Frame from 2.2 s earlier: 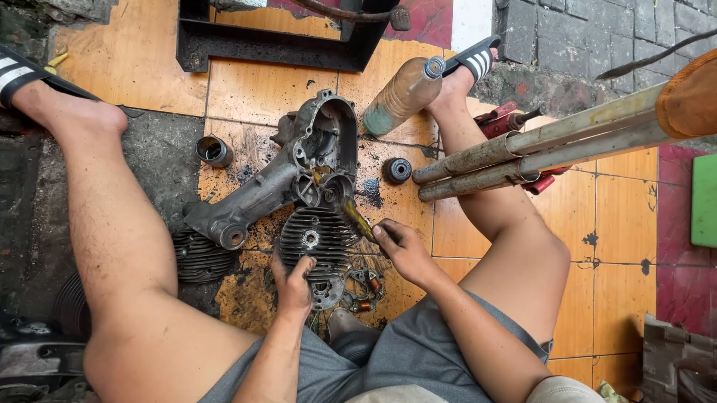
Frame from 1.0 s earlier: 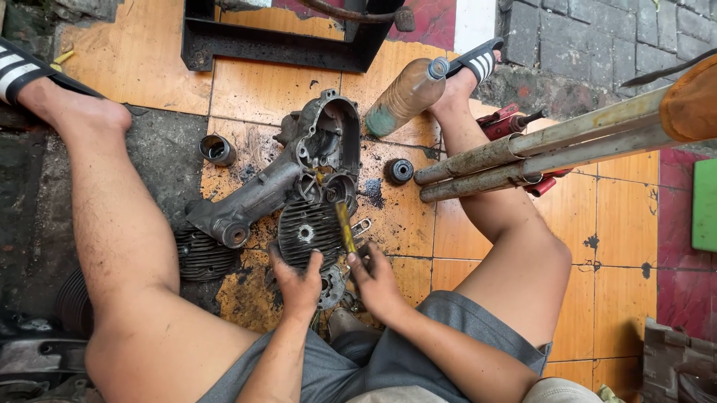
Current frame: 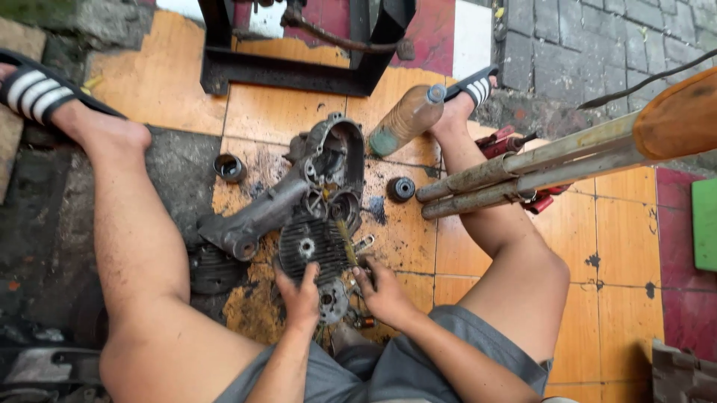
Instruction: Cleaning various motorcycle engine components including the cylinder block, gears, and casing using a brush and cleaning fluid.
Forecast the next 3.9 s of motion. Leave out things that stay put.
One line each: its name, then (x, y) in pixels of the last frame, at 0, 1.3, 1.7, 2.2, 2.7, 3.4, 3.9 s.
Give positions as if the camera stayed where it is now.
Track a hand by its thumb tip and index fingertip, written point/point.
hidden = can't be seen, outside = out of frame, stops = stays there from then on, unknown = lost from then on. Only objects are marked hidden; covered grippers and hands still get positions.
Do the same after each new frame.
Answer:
yellow-handled wire brush: (347, 244) (346, 260) (351, 238) (341, 241) (337, 250) (345, 239) (348, 236)
left hand: (284, 288)/(279, 272) (308, 268)/(293, 266) (309, 245)/(295, 241) (305, 264)/(287, 253) (312, 264)/(287, 248) (312, 265)/(288, 253) (315, 270)/(289, 253)
right hand: (355, 271)/(359, 267) (351, 276)/(363, 263) (356, 262)/(361, 262) (348, 267)/(356, 284) (346, 267)/(349, 280) (349, 260)/(355, 263) (351, 260)/(356, 270)

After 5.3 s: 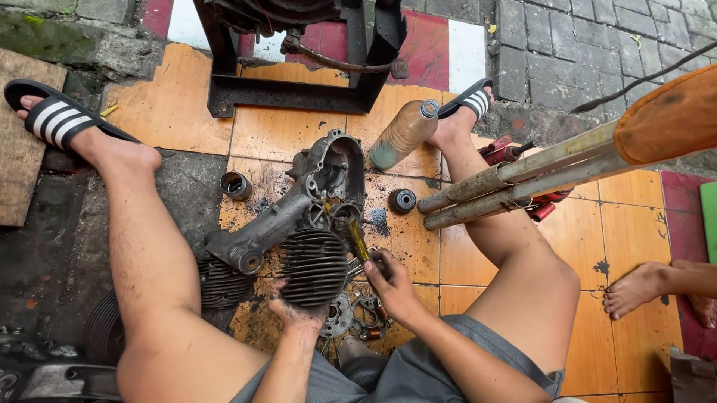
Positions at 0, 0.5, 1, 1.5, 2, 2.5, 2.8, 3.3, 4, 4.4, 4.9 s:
yellow-handled wire brush: (360, 241) (348, 250) (382, 233) (352, 252) (353, 266) (398, 240) (389, 245) (402, 247) (423, 240) (433, 232) (407, 234)
finned cylinder head: (313, 266) (309, 266) (334, 273) (336, 278) (342, 277) (340, 285) (342, 292) (361, 289) (377, 282) (405, 294) (401, 297)
left hand: (295, 276)/(303, 252) (297, 279)/(298, 254) (332, 284)/(326, 262) (346, 291)/(340, 271) (348, 294)/(342, 273) (333, 292)/(326, 266) (327, 294)/(333, 264) (313, 268)/(332, 262) (369, 275)/(357, 258) (395, 275)/(389, 272) (396, 282)/(384, 274)
right hand: (368, 266)/(363, 267) (360, 272)/(357, 283) (394, 251)/(385, 258) (373, 279)/(370, 266) (376, 281)/(369, 274) (383, 255)/(385, 263) (362, 291)/(367, 264) (366, 286)/(385, 269) (395, 265)/(405, 255) (409, 261)/(415, 257) (389, 269)/(396, 267)

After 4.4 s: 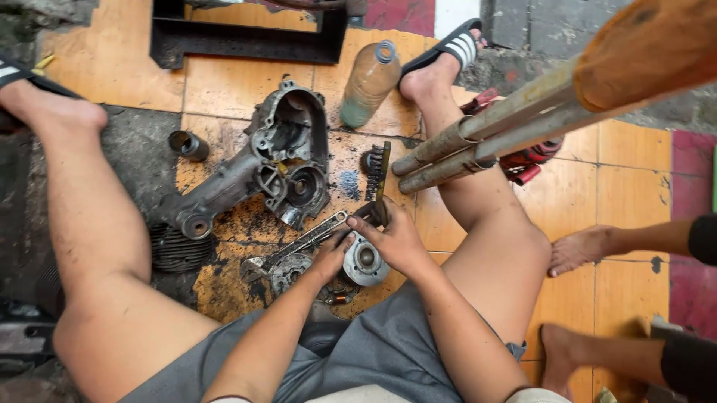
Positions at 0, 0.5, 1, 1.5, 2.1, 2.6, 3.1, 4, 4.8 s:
yellow-handled wire brush: (381, 188) (353, 191) (337, 217) (294, 247) (310, 237) (316, 234) (314, 225) (325, 213) (274, 243)
finned cylinder head: (365, 255) (362, 258) (342, 258) (352, 244) stops
finned cylinder head: (180, 246) (180, 246) (180, 246) (183, 238) (184, 234) (190, 240) (215, 259) (273, 238) (261, 226)
left hand: (353, 235)/(352, 232) (351, 242)/(343, 235) (295, 243)/(284, 249) (218, 237)/(160, 238) (218, 243)/(169, 238) (217, 249)/(176, 237) (234, 247)/(197, 261) (236, 239)/(261, 223) (237, 239)/(245, 237)
right hand: (352, 220)/(362, 216) (330, 229)/(342, 226) (313, 238)/(322, 250) (268, 252)/(265, 254) (285, 238)/(280, 245) (296, 237)/(289, 245) (293, 235)/(290, 248) (317, 244)/(318, 246) (292, 264)/(286, 242)

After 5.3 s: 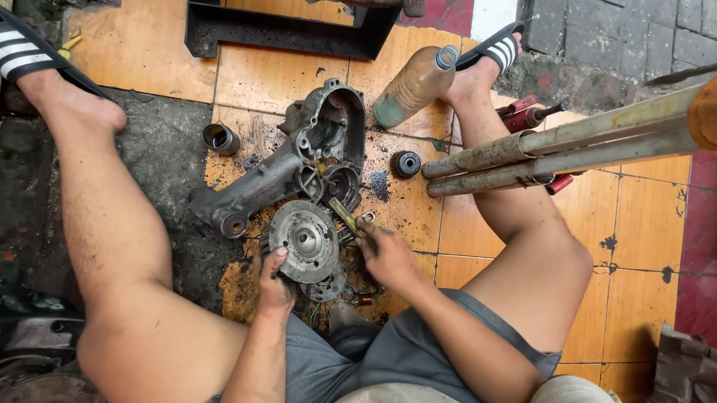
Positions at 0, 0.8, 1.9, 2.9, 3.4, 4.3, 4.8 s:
yellow-handled wire brush: (351, 222) (336, 238) (325, 240) (343, 235) (338, 238) (383, 238) (479, 280)
finned cylinder head: (303, 241) (304, 242) (318, 245) (306, 237) (298, 238) (335, 264) (411, 268)
left hand: (283, 248)/(278, 234) (285, 255)/(282, 238) (291, 224)/(306, 217) (272, 229)/(290, 216) (275, 236)/(274, 221) (290, 251)/(318, 235) (360, 278)/(366, 237)
right hand: (358, 252)/(352, 243) (353, 264)/(347, 250) (343, 261)/(334, 248) (355, 261)/(349, 246) (354, 261)/(350, 249) (363, 250)/(354, 238) (451, 281)/(449, 250)

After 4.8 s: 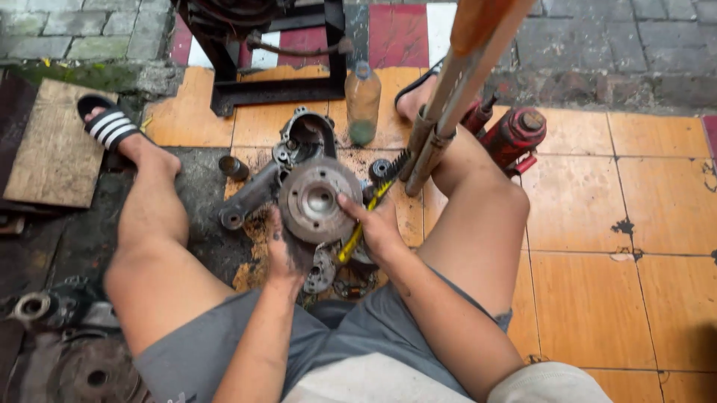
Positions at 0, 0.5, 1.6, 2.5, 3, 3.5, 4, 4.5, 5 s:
yellow-handled wire brush: (372, 204) (371, 201) (306, 113) (225, 40) (228, 118) (214, 121) (221, 114) (232, 122) (210, 115)
finned cylinder head: (319, 200) (321, 194) (233, 120) (213, 91) (209, 129) (208, 133) (200, 138) (207, 145) (195, 133)
left hand: (275, 204)/(295, 189) (322, 197)/(310, 191) (212, 123)/(212, 105) (202, 101)/(199, 101) (172, 115)/(188, 137) (160, 120)/(183, 143) (154, 134)/(176, 160) (162, 133)/(184, 155) (147, 122)/(167, 154)
right hand: (334, 194)/(353, 188) (343, 209)/(362, 203) (247, 109)/(289, 104) (237, 75)/(242, 41) (246, 133)/(241, 117) (233, 129)/(234, 127) (244, 127)/(241, 124) (266, 139)/(250, 127) (240, 124)/(230, 121)

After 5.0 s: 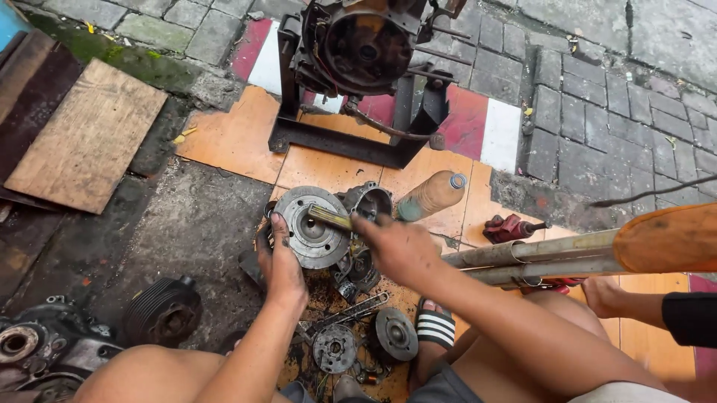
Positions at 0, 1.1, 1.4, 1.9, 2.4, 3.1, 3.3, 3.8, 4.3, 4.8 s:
yellow-handled wire brush: (336, 218) (342, 203) (360, 187) (383, 203) (402, 167) (418, 183) (415, 184) (409, 173) (446, 173) (452, 198)
finned cylinder head: (310, 227) (106, 189) (107, 225) (214, 208) (309, 162) (210, 205) (180, 250) (165, 239) (161, 246) (161, 246)
left hand: (276, 217)/(263, 232) (80, 218)/(102, 196) (116, 243)/(21, 241) (225, 217)/(196, 197) (304, 170)/(315, 141) (214, 203)/(208, 175) (185, 244)/(182, 223) (172, 227)/(168, 213) (302, 247)/(291, 224) (324, 299)/(301, 264)
right hand: (369, 241)/(354, 228) (363, 231)/(355, 203) (379, 217)/(371, 190) (410, 228)/(399, 197) (433, 193)/(424, 161) (446, 206)/(436, 177) (442, 205)/(434, 180) (428, 192)/(428, 174) (466, 194)/(462, 174) (478, 219)/(468, 196)

